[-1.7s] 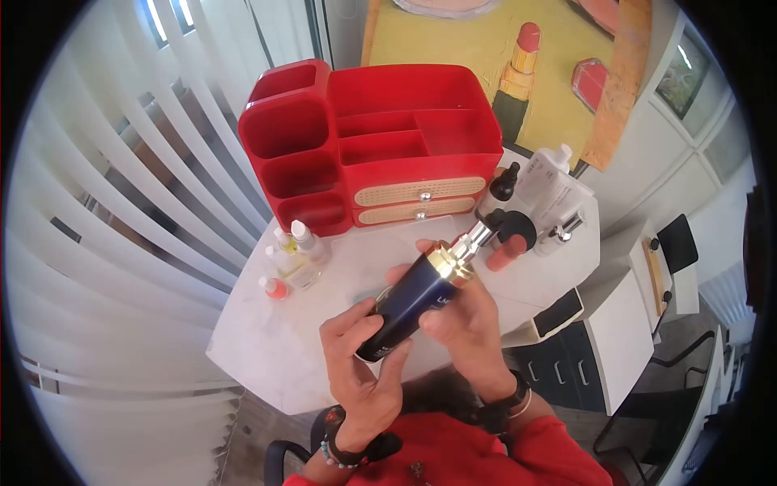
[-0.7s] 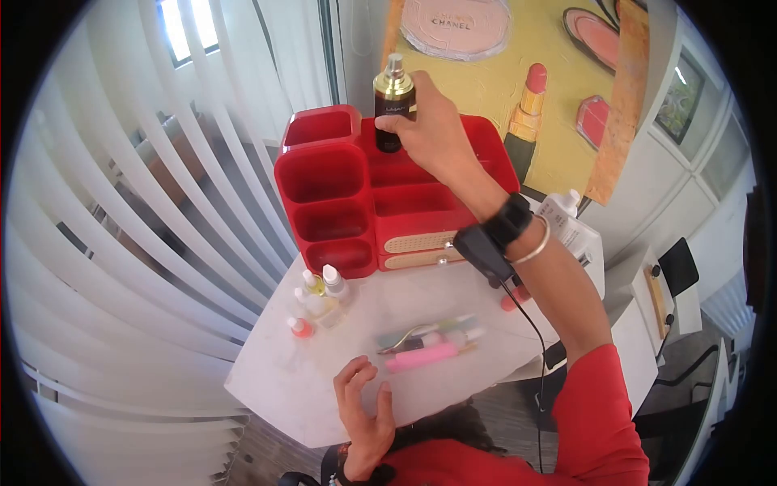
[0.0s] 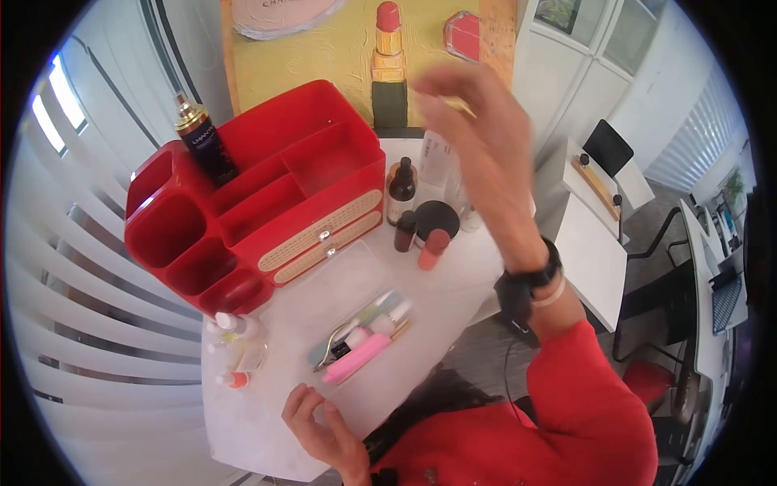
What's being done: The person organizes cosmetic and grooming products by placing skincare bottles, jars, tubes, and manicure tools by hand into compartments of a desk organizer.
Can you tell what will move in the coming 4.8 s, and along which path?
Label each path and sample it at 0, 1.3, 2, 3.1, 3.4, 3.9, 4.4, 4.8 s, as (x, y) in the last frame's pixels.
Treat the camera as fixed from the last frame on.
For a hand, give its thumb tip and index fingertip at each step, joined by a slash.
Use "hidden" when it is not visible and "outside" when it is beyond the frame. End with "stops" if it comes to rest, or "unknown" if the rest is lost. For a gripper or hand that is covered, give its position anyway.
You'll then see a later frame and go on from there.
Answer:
coral cosmetic stick: (433, 249) (226, 139) (206, 156) (208, 169) stops
small white bottle with black cap: (406, 231) (406, 231) (406, 231) (406, 231) (406, 231) (403, 239) (285, 138) (230, 155)
right hand: (424, 106)/(428, 82) (232, 136)/(226, 107) (210, 168)/(204, 138) (365, 145)/(363, 120) (415, 229)/(410, 205) (405, 236)/(406, 220) (286, 119)/(314, 87) (211, 149)/(233, 137)

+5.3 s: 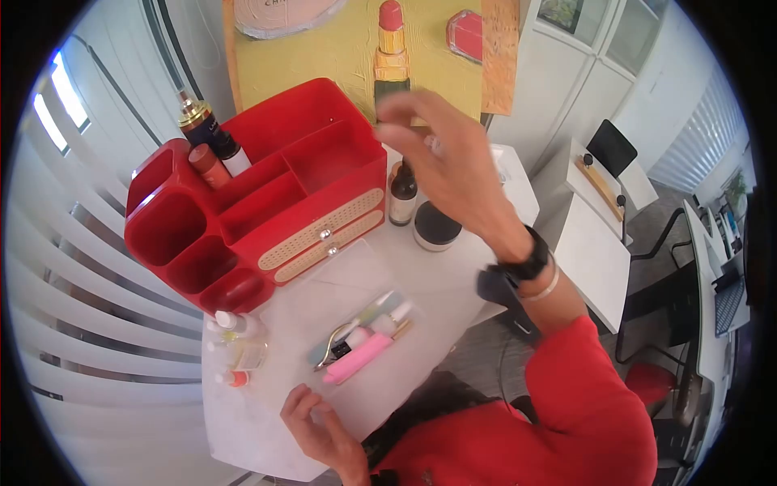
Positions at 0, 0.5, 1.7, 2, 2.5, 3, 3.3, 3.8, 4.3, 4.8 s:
round cream jar with black lid: (436, 227) (432, 223) (355, 367) (341, 367) (345, 373) (344, 386) (354, 389) (343, 121) (312, 135) (323, 162)
left hand: (323, 405)/(318, 397) (323, 402)/(318, 396) (365, 398)/(310, 349) (370, 392)/(292, 369) (382, 395)/(298, 377) (378, 403)/(297, 388) (397, 417)/(307, 404) (334, 416)/(286, 401) (329, 411)/(302, 400) (325, 413)/(310, 400)
right hand: (380, 136)/(387, 115) (427, 245)/(428, 208) (365, 401)/(341, 349) (370, 390)/(340, 336) (372, 386)/(347, 366) (358, 411)/(338, 372) (360, 419)/(351, 368) (339, 175)/(369, 70) (311, 154)/(311, 95) (337, 146)/(330, 114)

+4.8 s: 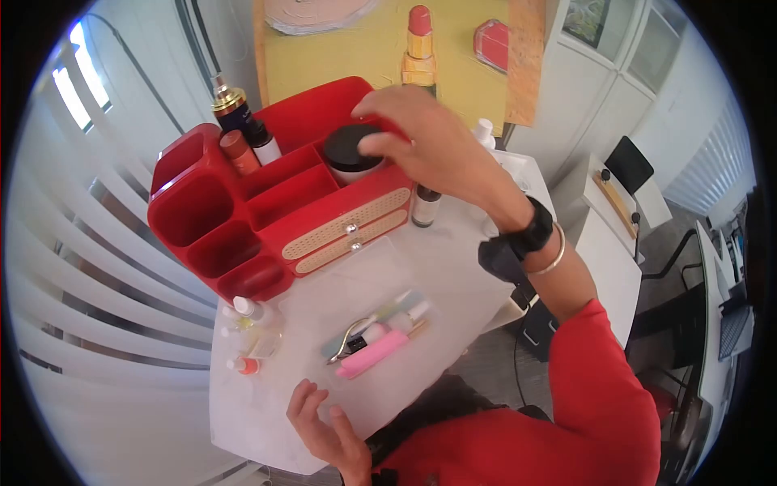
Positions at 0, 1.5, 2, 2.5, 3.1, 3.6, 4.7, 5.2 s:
amber jar with copper lid: hidden (470, 160) (416, 129) (355, 125) stops
shiny silver bottle: (502, 212) (502, 212) (502, 212) (502, 212) (502, 212) (502, 212) (504, 245) (421, 330)
left hand: (336, 405)/(322, 392) (338, 402)/(329, 392) (369, 389)/(355, 375) (366, 390)/(350, 377) (369, 390)/(353, 377) (367, 389)/(350, 376) (419, 379)/(397, 350) (424, 379)/(375, 354)
right hand: (372, 142)/(366, 111) (481, 186)/(485, 143) (451, 114)/(427, 100) (360, 119)/(342, 97) (523, 151)/(528, 135) (529, 164)/(530, 160) (502, 255)/(508, 225) (420, 366)/(403, 304)

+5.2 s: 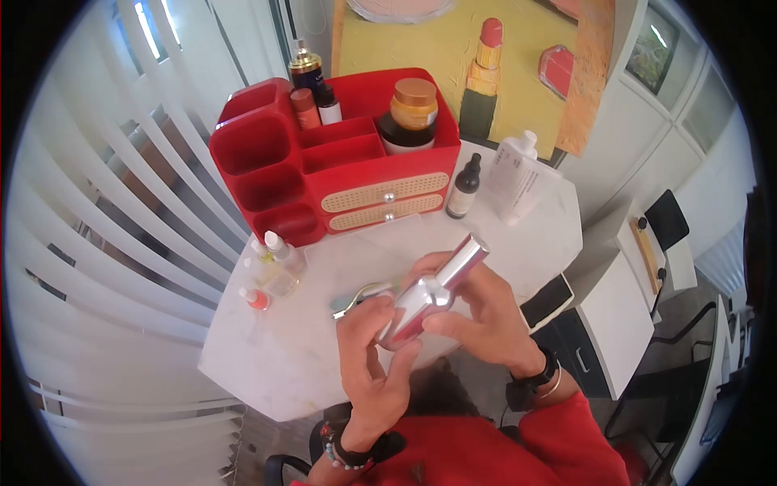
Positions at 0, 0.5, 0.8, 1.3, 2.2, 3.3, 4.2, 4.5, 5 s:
shiny silver bottle: (430, 295) (357, 35) (342, 70) (338, 78) stops
dark spray bottle with white label: (464, 188) (464, 188) (464, 188) (464, 188) (474, 296) (373, 78) (361, 88) stops
white squeeze tube: (527, 188) (527, 188) (527, 188) (527, 188) (527, 188) (527, 188) (527, 188) (528, 189) (454, 280)
left hand: (421, 343)/(382, 303) (353, 349)/(332, 325) (355, 352)/(337, 331) (353, 354)/(341, 338) (454, 337)/(433, 292) (337, 351)/(320, 331) (338, 357)/(329, 339) (337, 354)/(330, 338) (371, 352)/(376, 315)
right hand: (420, 325)/(420, 264) (346, 42)/(376, 21) (337, 77)/(347, 67) (488, 54)/(486, 51) (507, 285)/(499, 256) (364, 52)/(370, 40) (531, 137)/(536, 129) (532, 176)/(537, 164) (482, 242)/(474, 231)

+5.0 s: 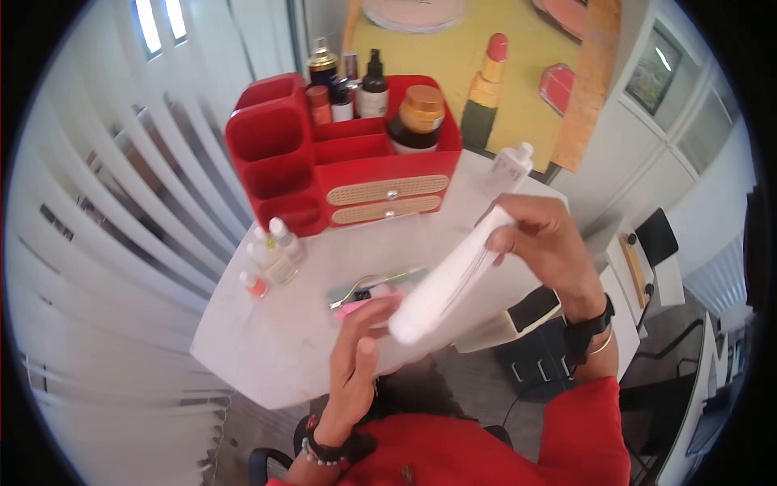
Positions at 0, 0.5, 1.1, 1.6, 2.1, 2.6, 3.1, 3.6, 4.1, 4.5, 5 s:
white squeeze tube: (452, 277) (363, 296) (422, 242) (410, 56) (394, 62) stops
flat white bottle with white cap: (507, 171) (507, 171) (507, 171) (507, 171) (507, 171) (510, 175) (503, 57) (430, 69) (423, 69) stops
white dropper bottle with silver collar: (285, 239) (285, 239) (285, 239) (285, 239) (285, 239) (285, 239) (285, 239) (285, 239) (285, 239) (278, 239) (299, 201)
clear square bottle with label: (274, 266) (274, 266) (274, 266) (274, 266) (274, 266) (274, 266) (274, 266) (274, 266) (274, 266) (275, 275) (276, 288)
left hand: (374, 338)/(378, 305) (332, 362)/(317, 316) (366, 351)/(324, 317) (346, 351)/(325, 323) (346, 348)/(327, 325) (343, 348)/(326, 326) (347, 345)/(331, 328) (339, 347)/(331, 333) (307, 344)/(287, 326) (278, 282)/(259, 237) (281, 297)/(251, 251)
right hand: (483, 237)/(475, 228) (369, 295)/(347, 229) (438, 239)/(435, 208) (416, 45)/(415, 38) (507, 72)/(507, 69) (512, 162)/(526, 155) (515, 34)/(541, 32) (420, 47)/(446, 34) (358, 194)/(342, 172) (292, 242)/(276, 227) (312, 206)/(309, 179)

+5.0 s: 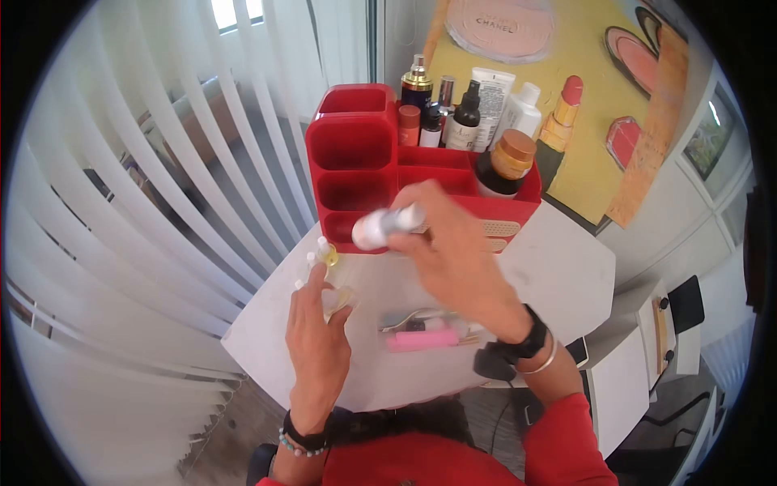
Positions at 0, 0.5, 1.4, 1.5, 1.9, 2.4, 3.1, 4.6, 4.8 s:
white dropper bottle with silver collar: (386, 226) (414, 134) stops
clear square bottle with label: (336, 300) (326, 313) (382, 309) (391, 301) (451, 134) (444, 143) stops
small orange bottle with white cap: (307, 293) (307, 293) (307, 293) (307, 293) (307, 293) (305, 291) (291, 292) (354, 269) (383, 280)
small clear dropper bottle: (313, 264) (313, 264) (313, 264) (313, 264) (313, 264) (313, 264) (313, 264) (412, 173) (417, 172)
left hand: (340, 310)/(323, 263) (331, 325)/(298, 277) (384, 332)/(340, 284) (385, 327)/(347, 279) (301, 312)/(268, 275) (312, 301)/(301, 270) (300, 299)/(292, 287) (372, 279)/(344, 242) (395, 293)/(370, 248)
right hand: (400, 235)/(403, 209) (414, 127)/(420, 106) (381, 326)/(377, 291) (399, 309)/(403, 279) (451, 114)/(467, 100) (447, 128)/(460, 116) (333, 237)/(315, 223) (428, 174)/(431, 150) (410, 284)/(408, 258)

